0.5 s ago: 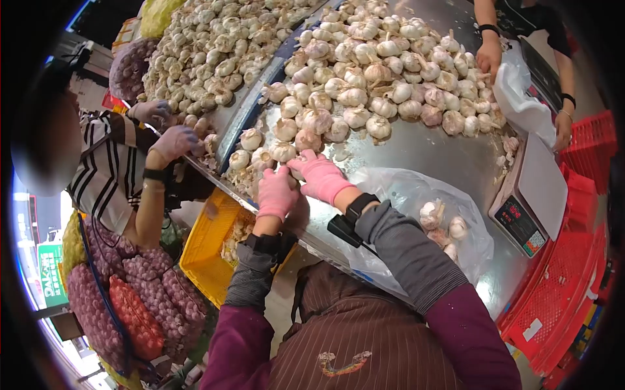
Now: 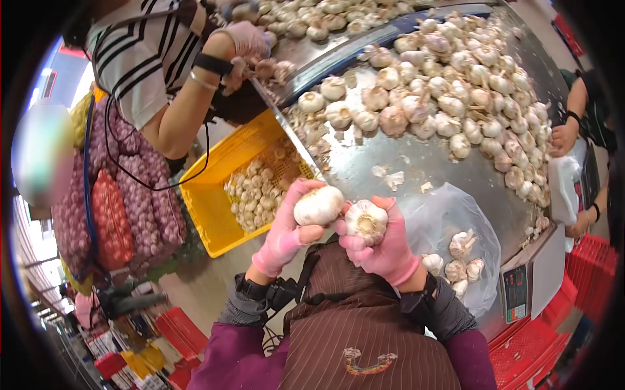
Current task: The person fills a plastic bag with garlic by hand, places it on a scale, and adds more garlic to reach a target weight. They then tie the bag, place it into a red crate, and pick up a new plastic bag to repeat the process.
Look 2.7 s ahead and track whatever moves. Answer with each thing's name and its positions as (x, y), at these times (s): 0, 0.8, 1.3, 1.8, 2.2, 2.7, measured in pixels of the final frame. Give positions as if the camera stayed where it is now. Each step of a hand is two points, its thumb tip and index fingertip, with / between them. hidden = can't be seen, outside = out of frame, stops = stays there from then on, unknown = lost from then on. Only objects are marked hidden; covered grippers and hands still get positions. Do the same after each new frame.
white garlic bulb: (318, 206) (467, 296) hidden hidden hidden hidden
garlic bulb: (365, 221) (486, 265) hidden hidden hidden hidden
white garlic bulb with brown root: (422, 127) (422, 127) (409, 149) (387, 183) (363, 189) (351, 188)
white garlic bulb: (459, 146) (459, 146) (459, 146) (422, 201) (385, 210) (353, 223)
left hand: (329, 230)/(324, 186) (456, 309)/(478, 281) (439, 151)/(445, 131) (385, 177)/(402, 165) (349, 184)/(377, 176) (334, 184)/(364, 189)
right hand: (377, 193)/(346, 206) (482, 262)/(480, 259) (477, 185)/(484, 175) (420, 216)/(423, 180) (383, 230)/(391, 190) (402, 126)/(397, 115)

